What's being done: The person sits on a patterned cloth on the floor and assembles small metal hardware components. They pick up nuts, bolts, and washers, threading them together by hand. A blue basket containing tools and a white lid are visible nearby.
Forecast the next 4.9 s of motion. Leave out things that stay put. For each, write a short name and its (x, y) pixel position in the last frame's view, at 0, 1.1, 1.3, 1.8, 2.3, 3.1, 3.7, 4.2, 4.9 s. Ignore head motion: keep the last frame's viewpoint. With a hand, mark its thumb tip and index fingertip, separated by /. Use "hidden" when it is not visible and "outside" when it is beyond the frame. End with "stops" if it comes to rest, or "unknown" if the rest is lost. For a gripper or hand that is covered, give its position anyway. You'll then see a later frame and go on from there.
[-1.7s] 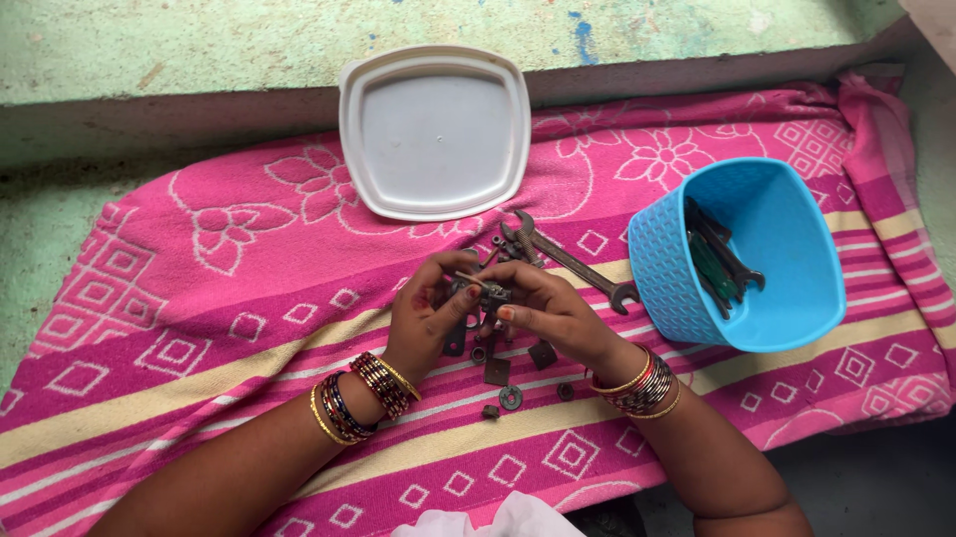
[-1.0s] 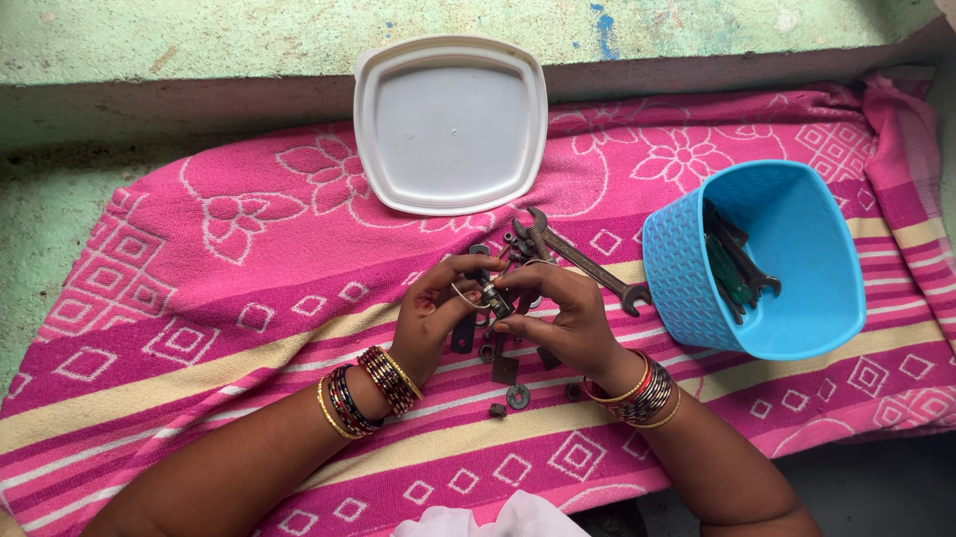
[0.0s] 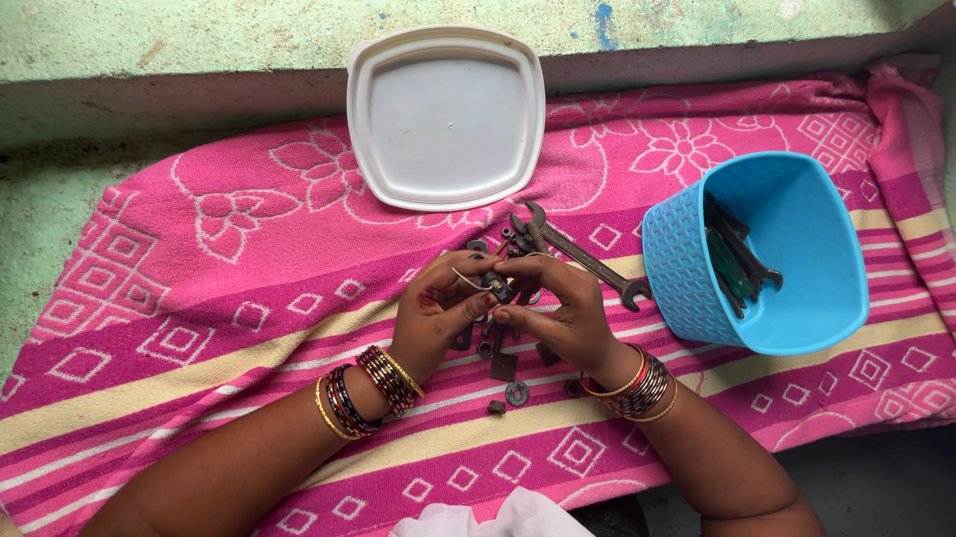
dark metal hardware assembly with white string: (496, 286) (491, 295) (489, 300) (488, 306) (487, 306) (493, 295) (494, 284) stops
left hand: (487, 299)/(491, 266) (474, 279)/(497, 287) (476, 282)/(489, 307) (478, 287)/(482, 317) (477, 287)/(487, 313) (488, 295)/(490, 251) (487, 293)/(481, 233) (492, 304)/(488, 260) (502, 300)/(496, 276)
right hand: (498, 315)/(500, 266) (506, 310)/(511, 307) (498, 316)/(507, 317) (494, 323)/(510, 320) (495, 323)/(508, 318) (503, 315)/(504, 299) (507, 304)/(509, 243) (500, 311)/(504, 269) (518, 277)/(520, 288)

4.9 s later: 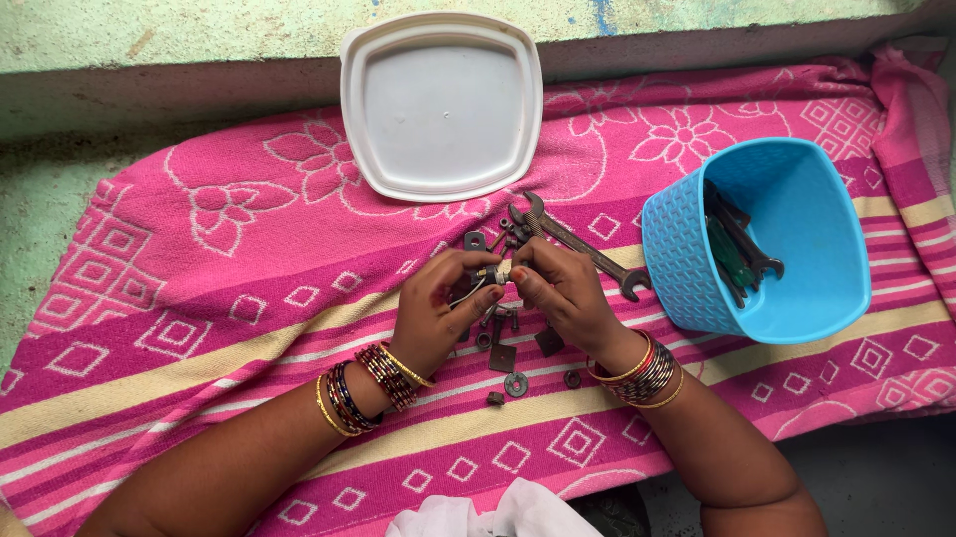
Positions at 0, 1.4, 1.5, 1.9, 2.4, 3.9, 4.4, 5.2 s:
dark metal hardware assembly with white string: (494, 276) (490, 293) (493, 299) (490, 293) (496, 296) (497, 297) (503, 298) (497, 290)
left hand: (500, 291)/(494, 267) (469, 275)/(474, 314) (474, 280)/(469, 317) (471, 274)/(473, 314) (478, 280)/(463, 319) (487, 285)/(461, 318) (493, 295)/(474, 312) (483, 280)/(466, 314)
right hand: (517, 268)/(519, 279) (522, 311)/(518, 272) (512, 294)/(518, 289) (514, 309)/(515, 294) (517, 297)/(524, 292) (525, 306)/(533, 300) (526, 275)/(546, 297) (526, 274)/(522, 272)

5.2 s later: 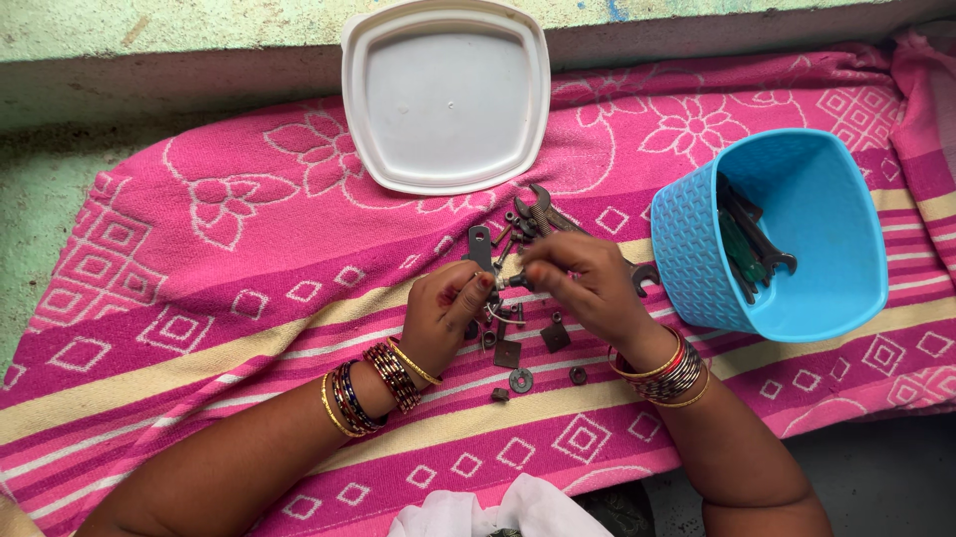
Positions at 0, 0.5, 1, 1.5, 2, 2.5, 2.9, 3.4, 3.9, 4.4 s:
dark metal hardware assembly with white string: (502, 283) (510, 290) (505, 280) (495, 275) (504, 281) (515, 306) (513, 296) (507, 292) (508, 282) (503, 291)
left hand: (487, 274)/(470, 308) (504, 299)/(487, 299) (491, 278)/(480, 288) (464, 259)/(477, 297) (491, 283)/(487, 304) (502, 302)/(495, 323) (513, 307)/(502, 302) (515, 310)/(503, 294) (510, 300)/(509, 287) (505, 316)/(502, 290)
right hand: (532, 268)/(528, 265) (530, 272)/(545, 283) (517, 292)/(524, 268) (511, 301)/(515, 262) (518, 288)/(523, 253) (528, 315)/(541, 288) (527, 281)/(545, 284) (525, 272)/(549, 285) (517, 280)/(531, 272) (515, 284)/(522, 279)

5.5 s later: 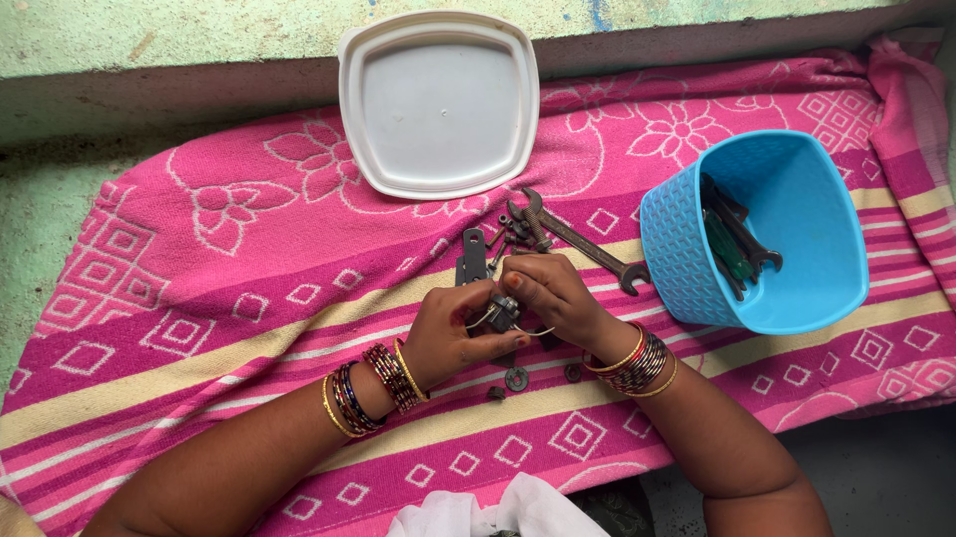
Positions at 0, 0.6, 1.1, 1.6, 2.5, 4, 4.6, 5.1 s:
dark metal hardware assembly with white string: (502, 310) (511, 318) (545, 294) (591, 240) (568, 250) (743, 211) (723, 241) (723, 241)
left hand: (522, 343)/(514, 316) (492, 306)/(499, 332) (499, 308)/(508, 322) (504, 307)/(508, 322) (538, 362)/(521, 360) (532, 319)/(531, 308) (530, 316)/(528, 309) (523, 316)/(523, 309)
right hand: (510, 276)/(521, 294) (515, 274)/(521, 307) (552, 241)/(533, 295) (625, 197)/(588, 232) (589, 219)/(571, 225) (738, 213)/(755, 198) (787, 212)/(791, 198) (573, 293)/(582, 279)

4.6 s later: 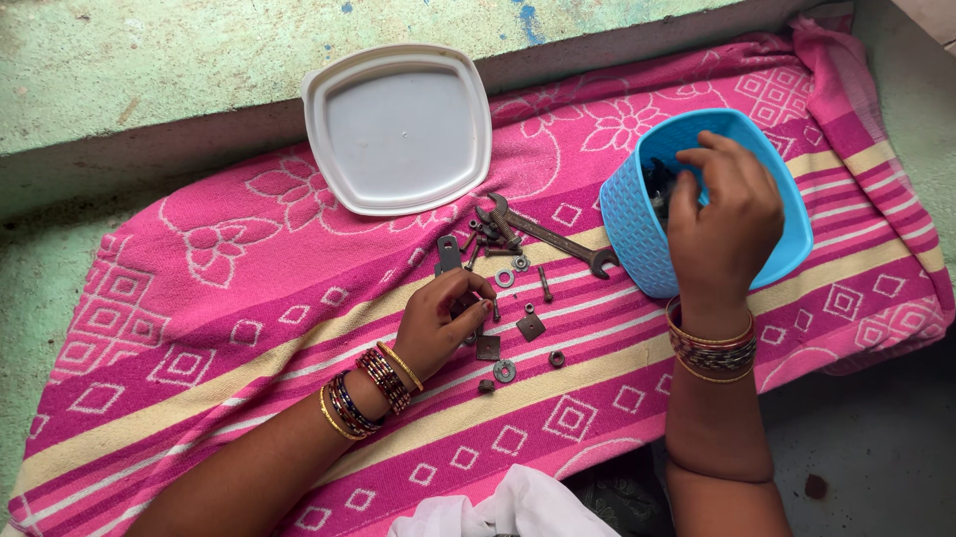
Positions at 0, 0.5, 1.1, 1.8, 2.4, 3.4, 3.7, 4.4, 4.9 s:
long thin bolt: (544, 283) (538, 276) (506, 275) (486, 294) (478, 303) (475, 301) (475, 295) (474, 291) (470, 302)
left hand: (488, 306)/(486, 300) (481, 306)/(481, 300) (477, 309)/(474, 293) (462, 303)/(459, 296) (465, 306)/(460, 302) (468, 308)/(457, 298) (467, 301)/(462, 293) (444, 285)/(451, 307) (456, 295)/(449, 314)
right hand: (691, 174)/(690, 161) (528, 281)/(536, 267) (505, 268)/(497, 257) (494, 286)/(487, 277) (482, 296)/(474, 292) (478, 295)/(470, 292) (478, 294)/(469, 289) (484, 293)/(481, 286) (466, 303)/(465, 295)

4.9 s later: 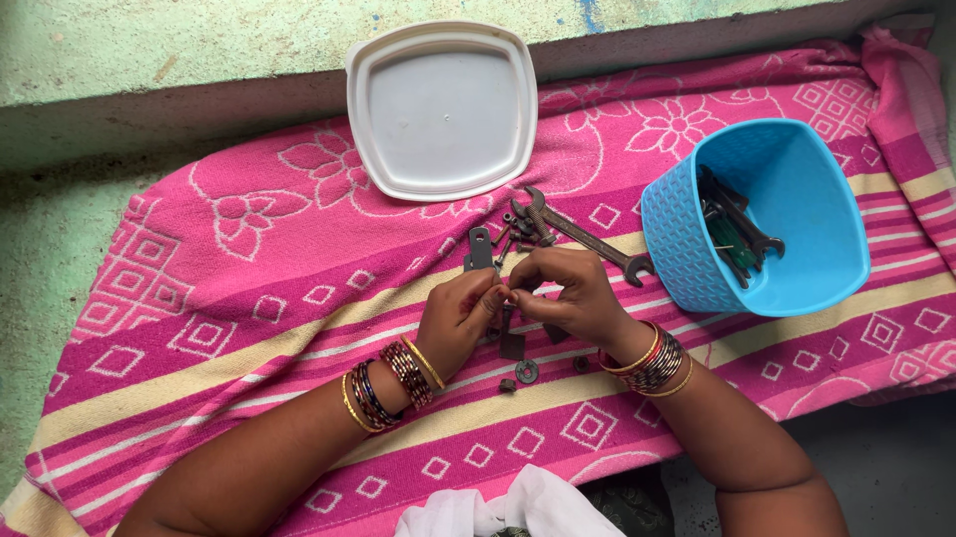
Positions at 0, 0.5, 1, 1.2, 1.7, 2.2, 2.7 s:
left hand: (506, 286)/(493, 304) (505, 282)/(498, 316) (516, 301)/(506, 285) (507, 289)/(502, 276) (500, 282)/(504, 276) (515, 300)/(512, 285) (502, 285)/(508, 265)
right hand: (514, 295)/(514, 287) (509, 295)/(510, 284) (514, 271)/(529, 284) (516, 278)/(519, 295) (511, 290)/(516, 295) (514, 287)/(521, 310) (523, 287)/(504, 283)

